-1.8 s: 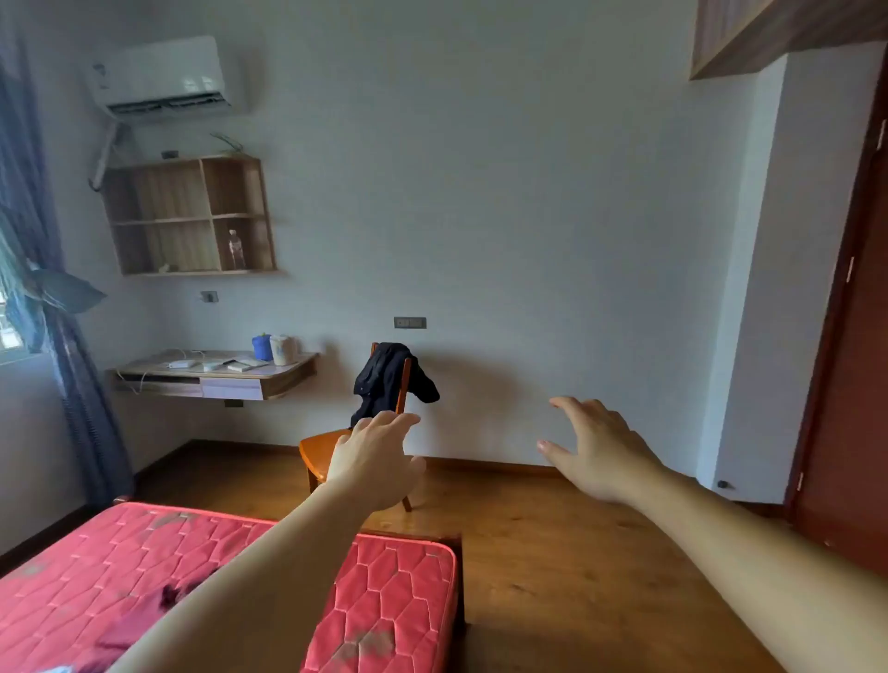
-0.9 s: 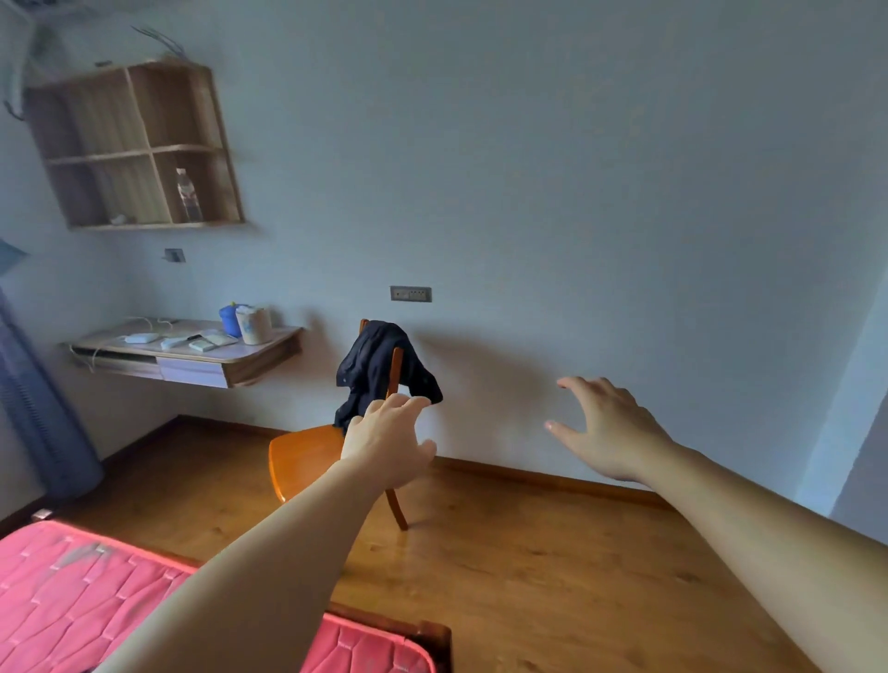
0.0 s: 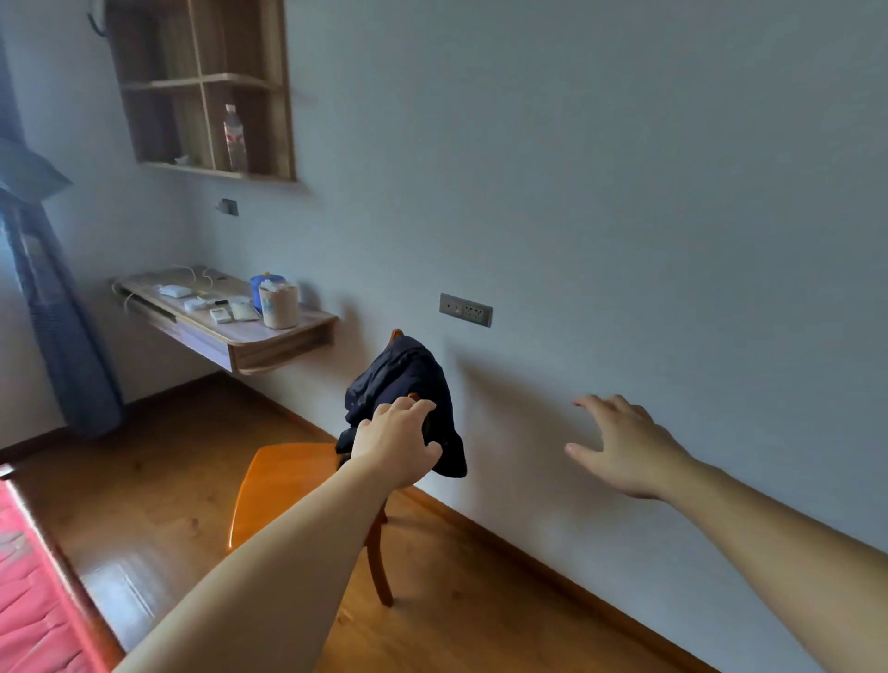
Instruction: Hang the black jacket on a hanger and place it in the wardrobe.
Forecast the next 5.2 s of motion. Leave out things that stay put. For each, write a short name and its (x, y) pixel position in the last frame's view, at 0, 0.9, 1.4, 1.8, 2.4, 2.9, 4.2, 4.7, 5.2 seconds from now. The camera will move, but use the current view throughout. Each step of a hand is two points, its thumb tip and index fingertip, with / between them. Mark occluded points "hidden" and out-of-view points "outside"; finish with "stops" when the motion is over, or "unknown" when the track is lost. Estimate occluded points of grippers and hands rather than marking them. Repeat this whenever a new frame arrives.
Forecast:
black jacket: (402, 380) (402, 380) (402, 380) (419, 406) (420, 358) (407, 340) (382, 325) (383, 282) (387, 269)
left hand: (438, 439)/(433, 395) (417, 332)/(408, 316) (408, 346)/(393, 338) (427, 361)/(396, 355) (391, 330)/(382, 328) (370, 305)/(355, 305) (356, 260)/(365, 253) (362, 275)/(348, 272) (326, 211)/(334, 223)
right hand: (564, 438)/(571, 393) (459, 312)/(459, 299) (419, 332)/(422, 326) (401, 347)/(411, 359) (404, 295)/(394, 308) (383, 277)/(379, 281) (375, 274)/(376, 278) (355, 186)/(376, 201) (396, 173)/(414, 185)

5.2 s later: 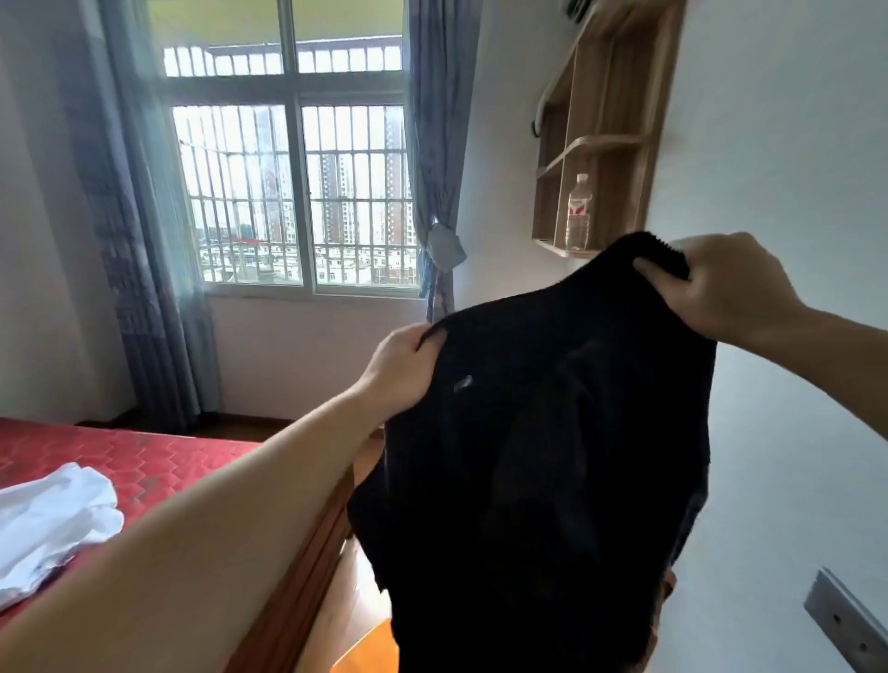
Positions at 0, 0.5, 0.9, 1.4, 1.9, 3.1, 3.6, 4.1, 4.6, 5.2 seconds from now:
black jacket: (541, 472) (426, 499) (321, 520) (355, 532) (445, 529) (232, 566) (250, 559) outside outside hidden
left hand: (440, 326)/(454, 348) (460, 240)/(459, 276) (342, 305)/(345, 322) (322, 414)/(319, 393) (389, 419)/(390, 450) (243, 343)/(247, 349) (188, 407)/(155, 411) outside unknown
right hand: (639, 257)/(689, 291) (559, 388)/(542, 346) (430, 368)/(430, 381) (349, 314)/(370, 337) (454, 336)/(465, 362) (297, 514)/(281, 506) (310, 436)/(325, 432) (296, 560)/(300, 527) outside unknown

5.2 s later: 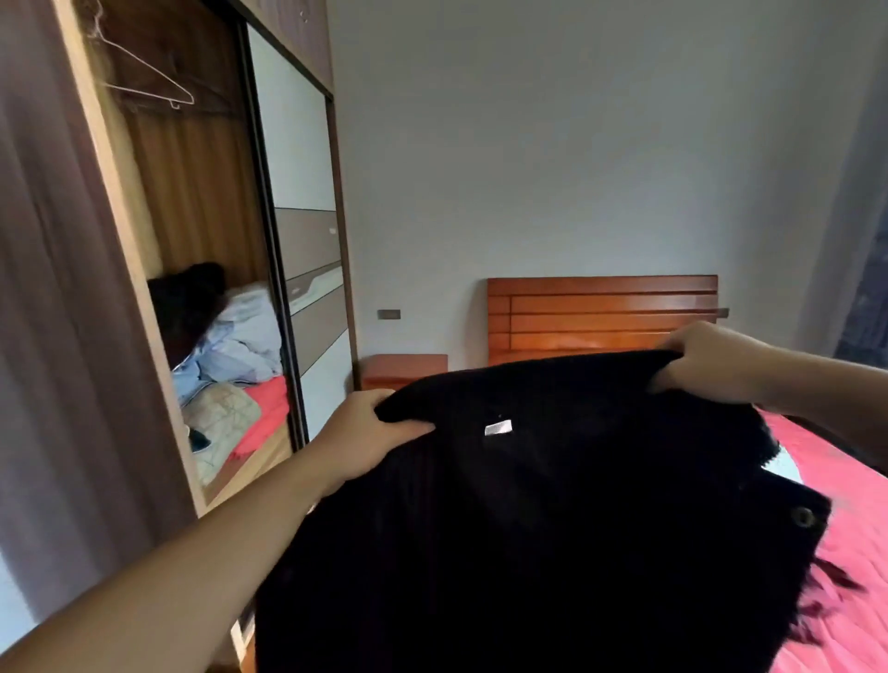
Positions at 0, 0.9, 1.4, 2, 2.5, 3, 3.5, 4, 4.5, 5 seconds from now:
black jacket: (534, 520) (341, 335) (292, 290) (259, 248) (233, 216) (186, 193) (154, 178) (125, 164) (127, 167) (131, 184)
pink wire hanger: (132, 72) (132, 72) (132, 72) (132, 72) (132, 72) (132, 72) (132, 72) (111, 62) (132, 68) (119, 139)
left hand: (433, 428)/(428, 419) (298, 281)/(299, 287) (251, 250)/(253, 253) (240, 218)/(233, 218) (236, 206)/(221, 187) (181, 184)/(179, 181) (146, 154)/(148, 158) (123, 136)/(117, 137) (122, 149)/(118, 150) (125, 170)/(122, 169)
right hand: (645, 388)/(647, 389) (367, 289)/(368, 304) (311, 248)/(313, 262) (272, 224)/(278, 239) (203, 163)/(217, 180) (159, 141)/(179, 157) (151, 121)/(149, 128) (149, 100)/(153, 59) (130, 96)/(151, 97) (116, 133)/(108, 135)

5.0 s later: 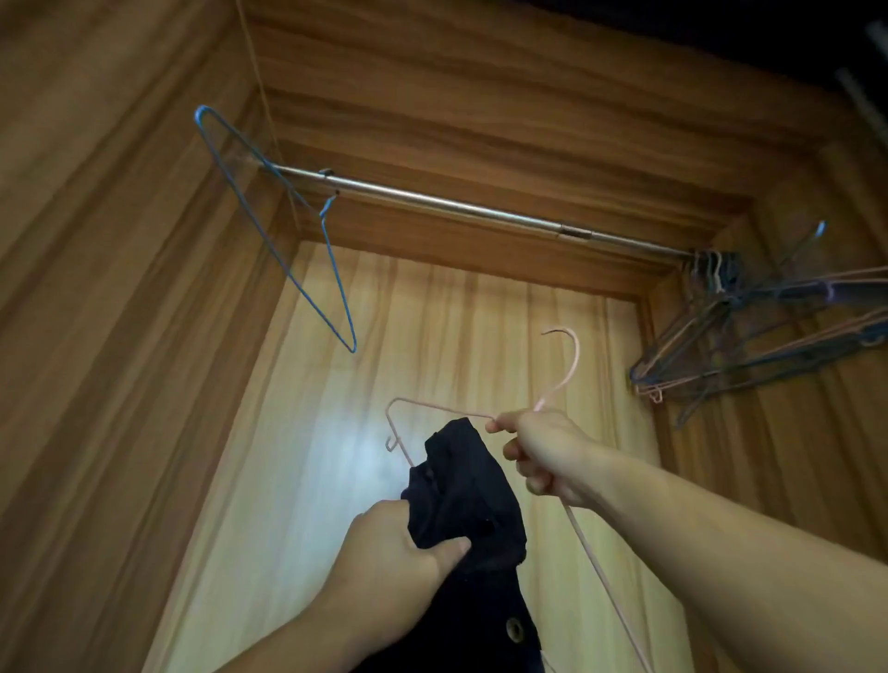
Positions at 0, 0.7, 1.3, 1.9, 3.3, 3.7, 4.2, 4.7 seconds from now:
pink wire hanger: (520, 444) outside hidden hidden hidden hidden hidden hidden
right hand: (504, 428)/(492, 436) outside unknown

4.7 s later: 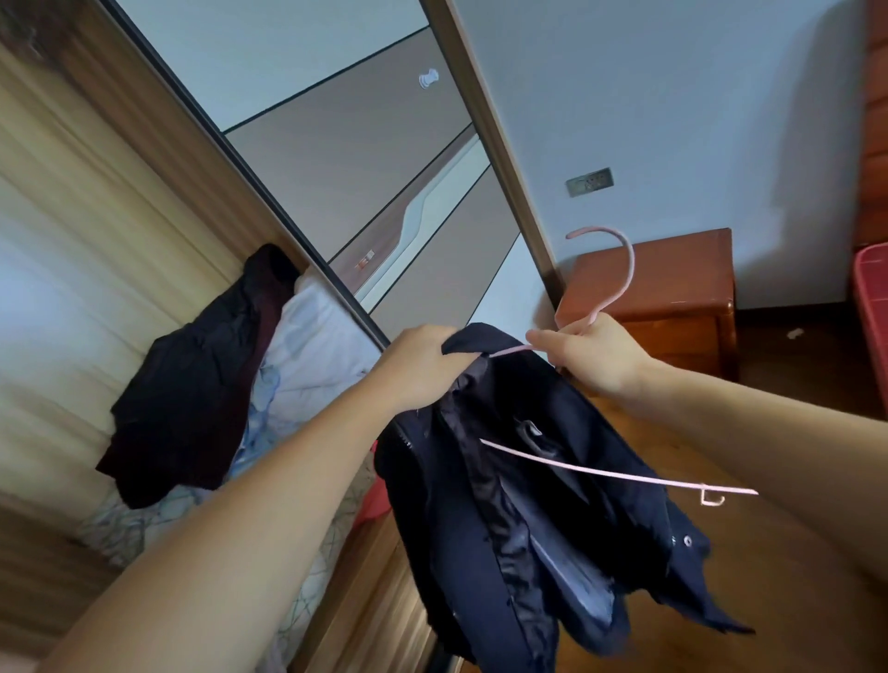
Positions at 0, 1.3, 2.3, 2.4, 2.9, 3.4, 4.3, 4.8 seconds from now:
black jacket: (520, 500) (482, 436) (474, 402) (463, 415) (415, 437) (387, 435) (263, 383) (133, 389)
pink wire hanger: (583, 395) (453, 332) (437, 302) (431, 323) (383, 358) (341, 365) (224, 312) (89, 326)
left hand: (475, 339)/(447, 368) (348, 339)/(327, 358) (326, 294)/(334, 309) (319, 311)/(327, 335) (249, 327)/(241, 353) (259, 346)/(253, 381) (163, 289)/(177, 314) (33, 272)/(57, 299)
right hand: (530, 331)/(563, 363) (620, 313)/(624, 307) (372, 272)/(407, 288) (375, 293)/(395, 315) (355, 332)/(357, 360) (289, 329)/(298, 351) (301, 312)/(317, 307) (135, 313)/(147, 331)

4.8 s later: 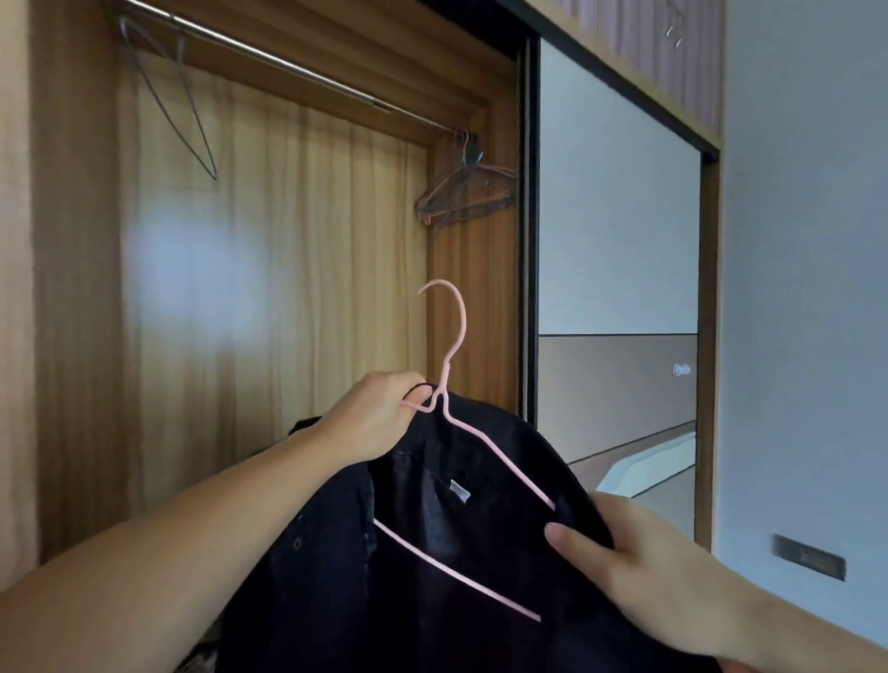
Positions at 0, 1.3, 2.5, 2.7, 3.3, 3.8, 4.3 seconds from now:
black jacket: (444, 562) (412, 245) (379, 231) (371, 227) (377, 231) (392, 248) (391, 280)
pink wire hanger: (451, 472) (387, 130) (363, 137) (355, 136) (365, 147) (365, 156) (373, 162)
left hand: (423, 388)/(415, 414) (427, 268)/(400, 192) (365, 218)/(377, 182) (353, 213)/(366, 178) (359, 213)/(373, 181) (381, 236)/(378, 200) (386, 259)/(363, 228)
right hand: (543, 517)/(534, 538) (420, 131)/(421, 137) (395, 144)/(396, 146) (387, 142)/(387, 143) (395, 150)/(396, 151) (390, 155)/(397, 157) (404, 171)/(415, 166)

